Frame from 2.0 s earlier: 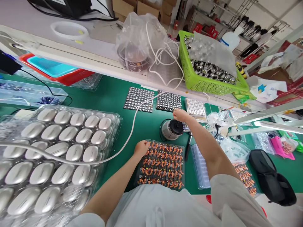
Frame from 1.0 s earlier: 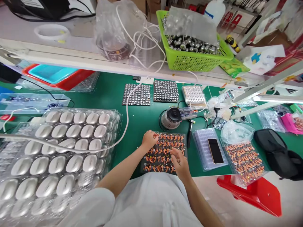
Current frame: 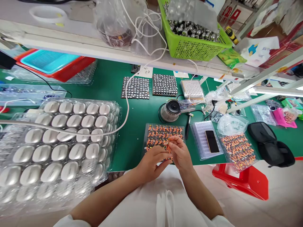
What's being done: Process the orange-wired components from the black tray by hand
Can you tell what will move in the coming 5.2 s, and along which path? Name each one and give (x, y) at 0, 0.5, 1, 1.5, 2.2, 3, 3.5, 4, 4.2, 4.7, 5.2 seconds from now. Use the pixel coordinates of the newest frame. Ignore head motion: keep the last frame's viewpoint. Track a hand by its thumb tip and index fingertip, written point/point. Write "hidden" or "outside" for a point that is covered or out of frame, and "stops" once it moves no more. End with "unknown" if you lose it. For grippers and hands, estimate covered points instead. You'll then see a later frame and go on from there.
small orange-wired component: (169, 149) (166, 147) (165, 144) (167, 141) (168, 141) (170, 141) (168, 141) stops
left hand: (168, 160)/(171, 158) (164, 147)/(165, 145) (164, 143)/(163, 142) (166, 142)/(165, 142) stops
right hand: (171, 143)/(171, 139) (167, 150)/(167, 138) (169, 145)/(170, 136) (170, 144)/(173, 133) (177, 144)/(177, 139) (175, 145)/(174, 143) (170, 143)/(170, 144) (170, 142)/(170, 144) (171, 143)/(169, 142) (170, 143)/(170, 144) (170, 142)/(170, 144)

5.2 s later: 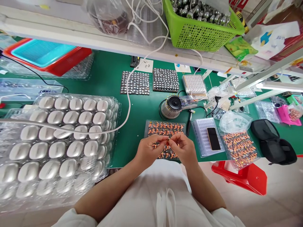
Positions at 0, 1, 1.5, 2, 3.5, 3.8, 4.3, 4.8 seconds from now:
small orange-wired component: (168, 141) (166, 137) (165, 142) (167, 142) (158, 141) (154, 125) (157, 123) hidden
left hand: (165, 141)/(168, 139) (165, 144)/(165, 135) (165, 145)/(163, 139) (164, 147)/(165, 145) (156, 140)/(157, 142) (154, 123)/(154, 125) (159, 121)/(156, 124) (160, 124)/(158, 127)
right hand: (171, 141)/(171, 143) (167, 140)/(169, 134) (170, 146)/(168, 142) (170, 141)/(170, 142) (160, 141)/(161, 139) (166, 135)/(165, 137) (168, 130)/(167, 132) (177, 115)/(177, 117)

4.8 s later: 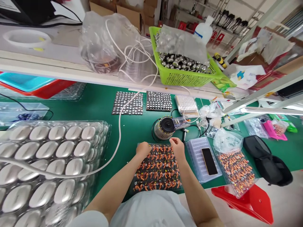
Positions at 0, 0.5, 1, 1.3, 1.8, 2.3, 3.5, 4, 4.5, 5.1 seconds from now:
small orange-wired component: hidden (149, 148) (151, 157) (153, 172) (159, 196) (159, 190) (156, 192) (158, 187) (158, 186) (155, 185)
left hand: (153, 147)/(150, 151) (152, 144)/(149, 148) (150, 156)/(149, 161) (150, 173)/(151, 171) (160, 199)/(161, 196) (158, 194)/(157, 190) (154, 188)/(157, 188) (155, 189)/(158, 190) (154, 187)/(158, 189) (154, 190)/(155, 188)
right hand: (170, 139)/(170, 140) (172, 134)/(173, 137) (156, 157)/(157, 150) (159, 174)/(160, 166) (165, 200)/(158, 201) (164, 194)/(164, 185) (161, 201)/(161, 203) (161, 190)/(163, 195) (161, 188)/(163, 192) (157, 186)/(158, 186)

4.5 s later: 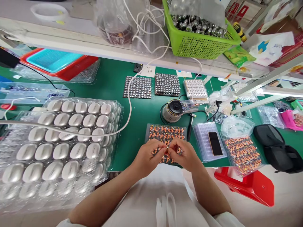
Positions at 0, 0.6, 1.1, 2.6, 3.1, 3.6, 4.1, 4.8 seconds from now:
small orange-wired component: (168, 148) (165, 148) (165, 150) (163, 150) (164, 151) (163, 146) (164, 150) (158, 130)
left hand: (164, 149)/(167, 151) (164, 150)/(165, 149) (165, 153)/(164, 155) (162, 154)/(164, 152) (161, 152)/(164, 152) (158, 147)/(160, 147) (162, 149)/(162, 152) (159, 128)/(157, 131)
right hand: (170, 150)/(172, 153) (167, 149)/(167, 149) (167, 153)/(167, 150) (165, 152)/(164, 152) (166, 153)/(166, 152) (170, 154)/(168, 150) (167, 152)/(166, 152) (171, 144)/(168, 141)

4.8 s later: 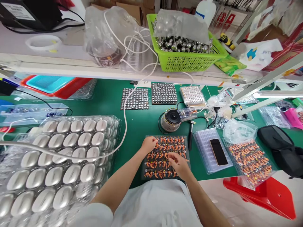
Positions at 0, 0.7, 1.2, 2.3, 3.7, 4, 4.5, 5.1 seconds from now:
small orange-wired component: hidden (154, 140) (158, 147) (166, 159) (158, 156) (156, 150) (151, 149) (156, 149)
left hand: (157, 140)/(156, 144) (150, 138)/(150, 139) (155, 151)/(157, 145) (159, 161)/(162, 158) (154, 158)/(157, 157) (154, 152)/(155, 152) (150, 148)/(151, 148) (154, 147)/(155, 147)
right hand: (170, 159)/(167, 155) (161, 138)/(160, 138) (161, 145)/(160, 149) (172, 162)/(170, 157) (161, 157)/(158, 159) (161, 151)/(158, 151) (176, 125)/(174, 128) (167, 147)/(167, 147)

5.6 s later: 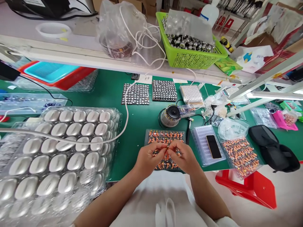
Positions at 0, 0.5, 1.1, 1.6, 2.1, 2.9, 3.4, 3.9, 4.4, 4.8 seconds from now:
small orange-wired component: (168, 149) (169, 150) (168, 151) (167, 148) (165, 148) (166, 154) (164, 156) (165, 161) (165, 133) hidden
left hand: (164, 150)/(167, 147) (164, 152)/(168, 150) (165, 152)/(168, 151) (163, 152)/(167, 149) (162, 150)/(161, 146) (165, 154)/(164, 153) (164, 155)/(162, 157) (165, 159)/(168, 160) (164, 131)/(162, 132) (161, 129)/(160, 129)
right hand: (170, 151)/(170, 154) (170, 152)/(172, 155) (169, 150)/(171, 155) (167, 147)/(167, 147) (170, 151)/(166, 145) (168, 153)/(167, 153) (166, 158)/(165, 156) (163, 161)/(161, 152) (170, 134)/(169, 135) (169, 134)/(167, 135)

